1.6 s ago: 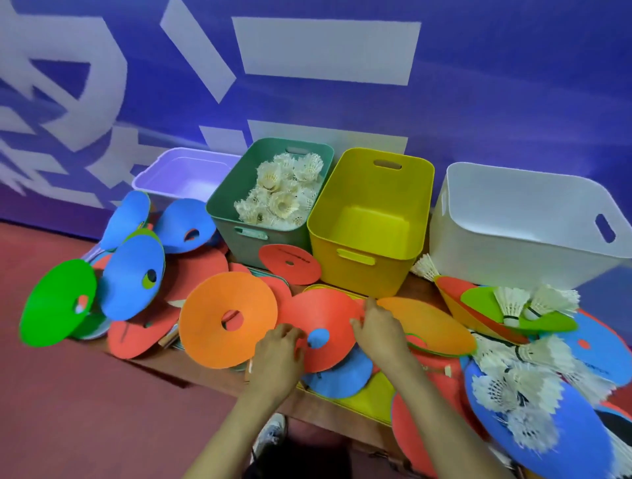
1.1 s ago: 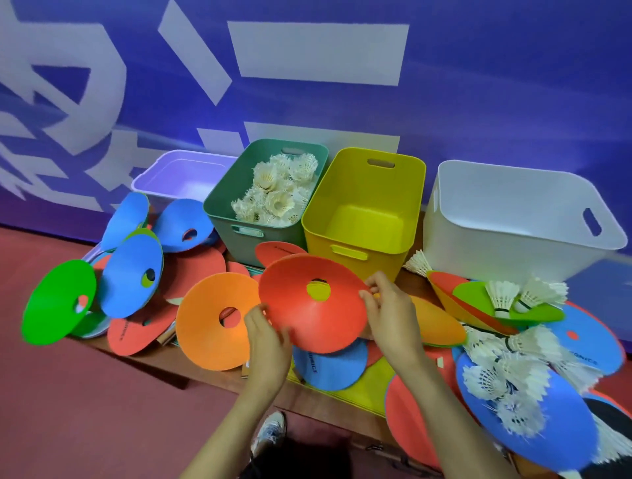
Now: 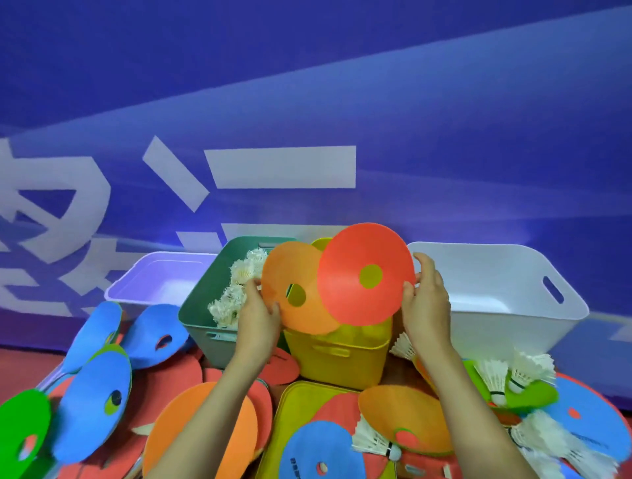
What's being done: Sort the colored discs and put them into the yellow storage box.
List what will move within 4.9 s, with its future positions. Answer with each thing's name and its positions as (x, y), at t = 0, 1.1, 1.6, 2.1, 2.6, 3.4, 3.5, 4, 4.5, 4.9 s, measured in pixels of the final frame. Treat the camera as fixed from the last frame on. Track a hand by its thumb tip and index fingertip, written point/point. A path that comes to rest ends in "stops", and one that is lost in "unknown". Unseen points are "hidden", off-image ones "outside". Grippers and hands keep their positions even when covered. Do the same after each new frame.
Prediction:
red cone disc: (365, 274) (345, 292) (349, 301) (349, 301) (349, 301) (349, 301) (349, 301) (349, 301) hidden hidden
orange cone disc: (296, 288) (312, 321) (312, 321) (312, 321) (312, 321) hidden hidden hidden hidden hidden
orange cone disc: (197, 433) (197, 433) (197, 433) (197, 433) (213, 441) (302, 318) (333, 292) (347, 259) (341, 287) (352, 295)
orange cone disc: hidden hidden hidden hidden hidden (227, 319) (261, 321) (333, 310) (336, 324) (336, 324)
left hand: (272, 302)/(263, 282) (327, 293)/(328, 281) (273, 354)/(276, 336) (157, 456)/(157, 426) (143, 454)/(150, 432) (233, 330)/(227, 319) (249, 319)/(237, 296) (310, 296)/(315, 288) (325, 298)/(325, 288) (337, 310)/(341, 299)
right hand: (410, 280)/(413, 256) (364, 278)/(365, 261) (339, 328)/(333, 307) (237, 405)/(234, 378) (243, 397)/(246, 382) (356, 299)/(356, 290) (382, 286)/(381, 274) (377, 265)/(376, 248) (360, 281)/(364, 267) (382, 299)/(382, 282)

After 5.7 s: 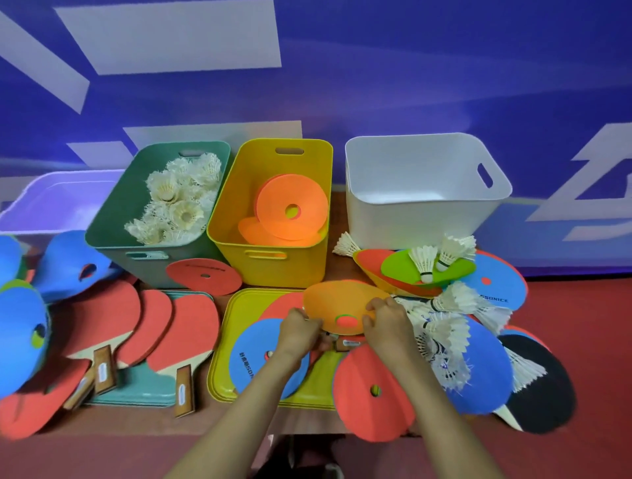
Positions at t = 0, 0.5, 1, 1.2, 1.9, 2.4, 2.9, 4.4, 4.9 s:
yellow-orange cone disc: (344, 306) (319, 304) (288, 241) (277, 215) (291, 170) (292, 205) stops
green cone disc: hidden hidden (217, 229) (205, 204) (273, 227) (282, 232) stops
white shuttlecock: (313, 324) (313, 324) (313, 324) (313, 324) (313, 324) (313, 324) (313, 324) (343, 247) (155, 189)
white shuttlecock: (424, 262) (424, 262) (424, 262) (424, 262) (424, 262) (424, 262) hidden (367, 220) (228, 162)
left hand: (323, 323)/(313, 322) (262, 298)/(268, 292) (226, 245)/(216, 250) (209, 212)/(203, 221) (246, 202)/(245, 191) (275, 203)/(273, 187) (379, 236)/(383, 229) (361, 258)/(353, 258) (159, 195)/(157, 192)
right hand: (367, 312)/(370, 304) (362, 293)/(376, 260) (339, 216)/(337, 196) (331, 183)/(328, 162) (312, 168)/(313, 145) (308, 177)/(310, 156) (416, 220)/(413, 198) (381, 225)/(377, 225) (241, 175)/(234, 173)

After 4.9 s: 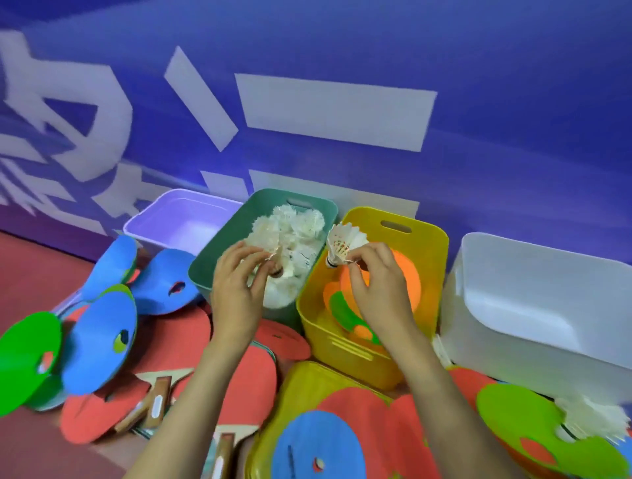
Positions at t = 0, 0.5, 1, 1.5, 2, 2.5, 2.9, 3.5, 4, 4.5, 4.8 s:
white shuttlecock: (265, 249) (248, 282) (236, 283) hidden hidden hidden hidden hidden hidden hidden hidden
white shuttlecock: (344, 243) (286, 271) (270, 283) hidden hidden hidden hidden hidden hidden hidden hidden
white shuttlecock: outside outside outside outside outside outside outside (473, 449) (326, 308) (246, 211) (265, 211)
white shuttlecock: hidden hidden hidden hidden hidden outside outside (555, 453) (391, 313) (289, 213) (301, 201)
left hand: (269, 262)/(268, 258) (243, 286)/(244, 291) (228, 283)/(233, 286) (273, 262)/(276, 248) (456, 409)/(465, 380) outside (498, 470)/(486, 467) (444, 443)/(462, 443) (314, 332)/(317, 301) (247, 222)/(236, 223) (262, 225)/(252, 224)
right hand: (354, 263)/(348, 259) (282, 249)/(282, 255) (281, 275)/(273, 283) (292, 264)/(296, 240) (506, 382)/(501, 349) outside/(592, 477) outside/(596, 478) (583, 448)/(567, 433) (409, 312)/(399, 302) (298, 215)/(296, 210) (308, 198)/(307, 197)

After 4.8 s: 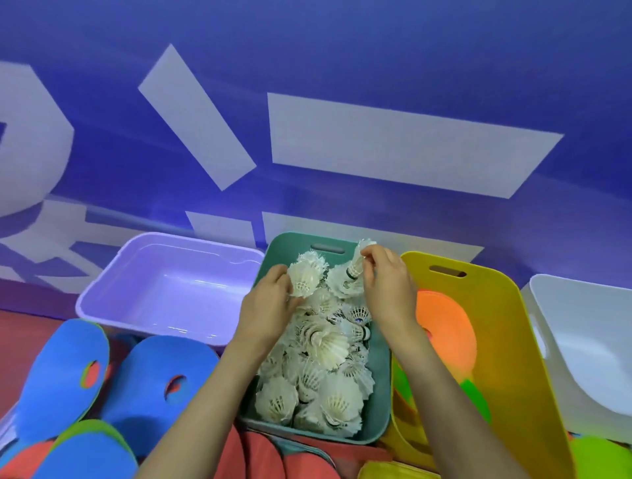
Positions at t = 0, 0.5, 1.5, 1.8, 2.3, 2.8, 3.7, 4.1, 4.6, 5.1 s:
white shuttlecock: (304, 277) (315, 306) (299, 261) (310, 276) (292, 263) (298, 275) (288, 273) stops
white shuttlecock: (357, 263) (352, 275) (338, 281) (336, 280) (341, 279) (355, 275) hidden hidden hidden hidden
left hand: (300, 294)/(285, 293) (308, 329)/(297, 323) (284, 274)/(289, 243) (309, 295)/(312, 261) (273, 253)/(281, 246) (277, 279)/(286, 271) (390, 310)/(384, 285) outside/(618, 448) outside outside
right hand: (369, 260)/(364, 256) (367, 289)/(360, 287) (349, 289)/(346, 263) (348, 292)/(344, 272) (354, 293)/(354, 275) (353, 296)/(344, 275) (416, 326)/(417, 291) outside outside outside

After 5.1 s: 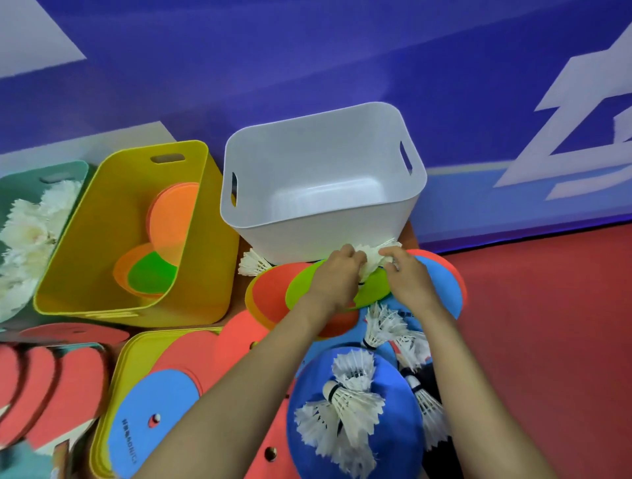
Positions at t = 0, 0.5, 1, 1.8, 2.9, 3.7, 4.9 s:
white shuttlecock: (366, 261) (307, 267) (40, 272) outside (3, 266) hidden hidden
white shuttlecock: (388, 252) (340, 265) (80, 277) outside (1, 235) hidden hidden
white shuttlecock: (354, 408) (354, 408) (354, 408) (354, 408) (354, 408) (354, 408) (294, 370)
white shuttlecock: (354, 368) (354, 368) (354, 368) (354, 368) (354, 368) (354, 368) (330, 324)
left hand: (350, 277)/(359, 260) (304, 280)/(302, 276) (35, 295)/(42, 293) outside outside/(9, 273) (205, 345)/(204, 313) (264, 366)/(269, 376)
right hand: (392, 264)/(380, 251) (353, 266)/(349, 248) (77, 286)/(88, 254) (5, 230)/(4, 223) (5, 253)/(17, 243) (260, 324)/(260, 297) (346, 340)/(340, 336)

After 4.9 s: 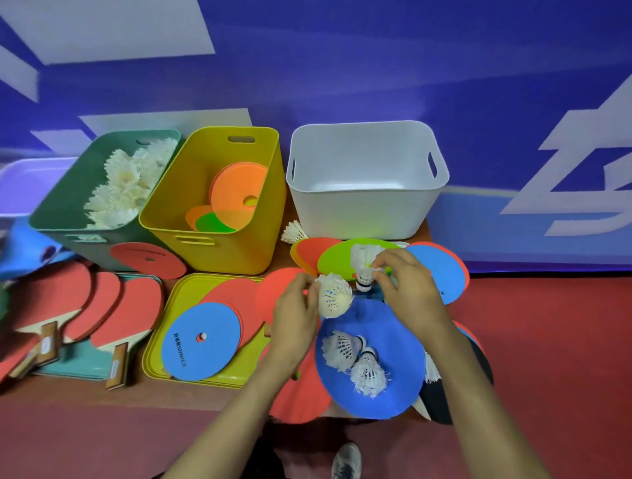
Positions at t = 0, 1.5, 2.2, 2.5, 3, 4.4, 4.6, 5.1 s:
white shuttlecock: (334, 294) (36, 188) (55, 185) hidden hidden hidden hidden hidden
white shuttlecock: (365, 265) (63, 197) (83, 217) hidden hidden hidden hidden hidden
white shuttlecock: (342, 351) (342, 351) (342, 351) (342, 351) (342, 351) (197, 242) (105, 196) (64, 165)
frayed white shuttlecock: (368, 374) (368, 374) (368, 374) (368, 374) (368, 374) (249, 227) (165, 182) (114, 160)
left hand: (316, 281)/(318, 290) (33, 199)/(49, 187) (61, 205)/(79, 193) (89, 188)/(93, 172) (296, 274)/(304, 259) (178, 238)/(183, 235) (87, 202)/(95, 183) (41, 176)/(51, 159)
right hand: (379, 271)/(375, 269) (75, 195)/(80, 196) (93, 218)/(91, 207) (125, 184)/(126, 170) (336, 260)/(339, 250) (257, 214)/(254, 216) (175, 169)/(173, 171) (119, 149)/(118, 151)

